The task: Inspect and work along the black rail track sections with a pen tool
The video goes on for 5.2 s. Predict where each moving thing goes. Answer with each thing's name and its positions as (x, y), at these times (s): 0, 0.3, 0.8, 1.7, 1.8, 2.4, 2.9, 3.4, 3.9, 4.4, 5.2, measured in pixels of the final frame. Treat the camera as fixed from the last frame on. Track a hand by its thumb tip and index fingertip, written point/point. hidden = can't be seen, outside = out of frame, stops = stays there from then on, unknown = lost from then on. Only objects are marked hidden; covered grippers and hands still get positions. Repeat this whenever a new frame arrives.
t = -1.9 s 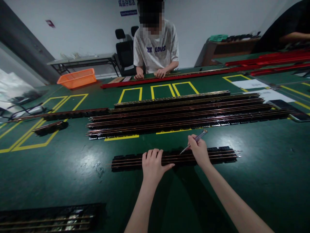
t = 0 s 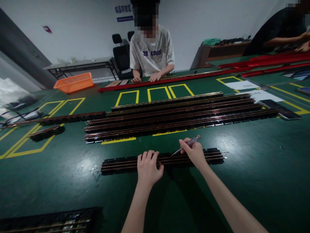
pen tool: (186, 145) (188, 144) (183, 145) (189, 144) (190, 144) (195, 143) (192, 143) (194, 143) (193, 143) (188, 145) (180, 145)
black rail track section: (162, 161) (162, 160) (162, 161) (162, 161) (162, 161) (162, 161) (162, 161) (162, 160) (161, 161) (155, 161) (147, 163)
left hand: (159, 162)/(159, 153) (159, 162)/(162, 154) (159, 162)/(163, 154) (168, 164)/(164, 153) (169, 164)/(164, 153) (170, 163)/(164, 153) (170, 163)/(164, 153) (170, 163)/(164, 153) (169, 163)/(163, 154) (163, 162)/(160, 153) (166, 163)/(160, 153)
right hand: (179, 140)/(181, 148) (181, 138)/(183, 147) (175, 141)/(178, 148) (182, 138)/(185, 147) (183, 138)/(185, 146) (188, 136)/(190, 145) (186, 136)/(188, 145) (188, 136)/(189, 144) (184, 138)/(188, 146) (180, 141)/(183, 148) (173, 142)/(176, 150)

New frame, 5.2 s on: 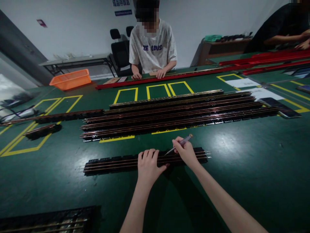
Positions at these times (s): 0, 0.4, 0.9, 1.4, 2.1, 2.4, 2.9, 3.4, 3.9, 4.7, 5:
pen tool: (180, 144) (179, 144) (180, 145) (182, 144) (183, 144) (183, 142) (180, 143) (182, 141) (183, 141) (187, 141) (190, 140)
right hand: (172, 140)/(175, 148) (172, 140)/(175, 149) (173, 140)/(175, 149) (175, 139)/(177, 149) (177, 138)/(180, 147) (176, 137)/(178, 144) (174, 137)/(176, 146) (176, 136)/(178, 145) (177, 136)/(179, 145) (181, 136)/(183, 144) (184, 135)/(186, 144)

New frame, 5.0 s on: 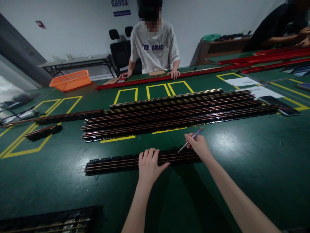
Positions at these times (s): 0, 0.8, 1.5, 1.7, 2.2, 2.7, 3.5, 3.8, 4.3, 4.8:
pen tool: (191, 139) (190, 139) (190, 139) (190, 139) (186, 140) (179, 141) (178, 141) (179, 141) (181, 142) (181, 142)
black rail track section: (146, 161) (146, 161) (146, 162) (146, 161) (143, 162) (135, 163) stops
right hand: (185, 134)/(187, 143) (185, 134)/(186, 143) (185, 134)/(186, 143) (186, 133)/(186, 143) (182, 134)/(182, 144) (175, 136)/(176, 146) stops

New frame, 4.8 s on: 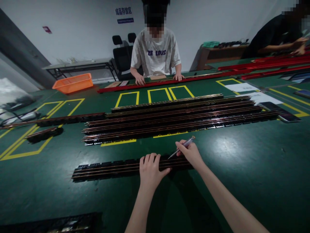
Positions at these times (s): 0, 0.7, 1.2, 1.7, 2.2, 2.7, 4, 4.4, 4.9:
pen tool: (182, 147) (186, 146) (190, 146) (192, 145) (192, 144) (193, 146) (192, 147) (192, 147) (193, 145)
left hand: (166, 165)/(160, 156) (167, 166)/(160, 156) (167, 166)/(161, 156) (168, 166)/(161, 156) (168, 165)/(161, 156) (168, 166)/(160, 156) (176, 165)/(166, 157) stops
right hand: (175, 143)/(177, 150) (179, 141)/(182, 149) (183, 139)/(186, 148) (186, 137)/(189, 147) (186, 138)/(188, 147) (186, 140)/(189, 148) (188, 150)/(189, 150) (186, 148)/(188, 149) (188, 145)/(189, 147)

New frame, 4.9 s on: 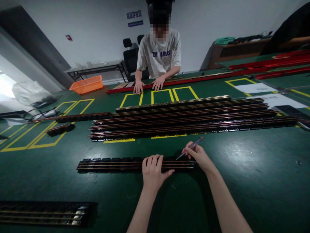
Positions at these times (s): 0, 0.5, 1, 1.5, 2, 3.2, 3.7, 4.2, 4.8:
pen tool: (190, 148) (189, 149) (190, 149) (191, 149) (196, 149) (203, 150) (208, 150) (215, 148) (188, 168)
right hand: (184, 148)/(186, 150) (182, 151)/(185, 152) (182, 149)/(186, 151) (184, 148)/(187, 151) (188, 147)/(191, 151) (195, 148)/(198, 152) (199, 148)/(201, 152) (203, 145)/(204, 148) (180, 165)/(182, 167)

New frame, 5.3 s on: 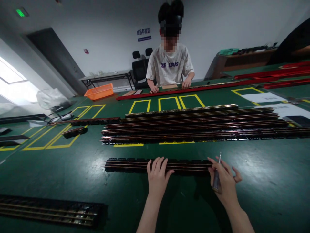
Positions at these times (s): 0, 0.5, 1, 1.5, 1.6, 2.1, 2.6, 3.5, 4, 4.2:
pen tool: (217, 173) (194, 173) (211, 171) (208, 154) (208, 151) (207, 147) (207, 154) (212, 162) (204, 173) (203, 172)
black rail track section: (161, 166) (167, 167) (186, 166) (183, 151) (183, 149) (184, 145) stops
black rail track section: (49, 211) (49, 211) (49, 211) (49, 211) (49, 211) (49, 211) (49, 211) (34, 217) (117, 194) (123, 193)
left hand: (171, 169)/(168, 161) (172, 169)/(172, 161) (171, 167)/(169, 159) (168, 153)/(168, 143) (169, 150)/(167, 140) (170, 147)/(167, 137) (164, 161)/(164, 155) (117, 198)/(115, 193) (171, 208)/(176, 196) (149, 190)/(148, 177)
right hand: (211, 167)/(210, 170) (191, 170)/(189, 172) (207, 171)/(206, 169) (202, 152)/(203, 153) (201, 150)/(203, 150) (200, 147)/(203, 146) (205, 153)/(205, 153) (205, 159)/(209, 162) (194, 167)/(197, 170) (193, 168)/(197, 170)

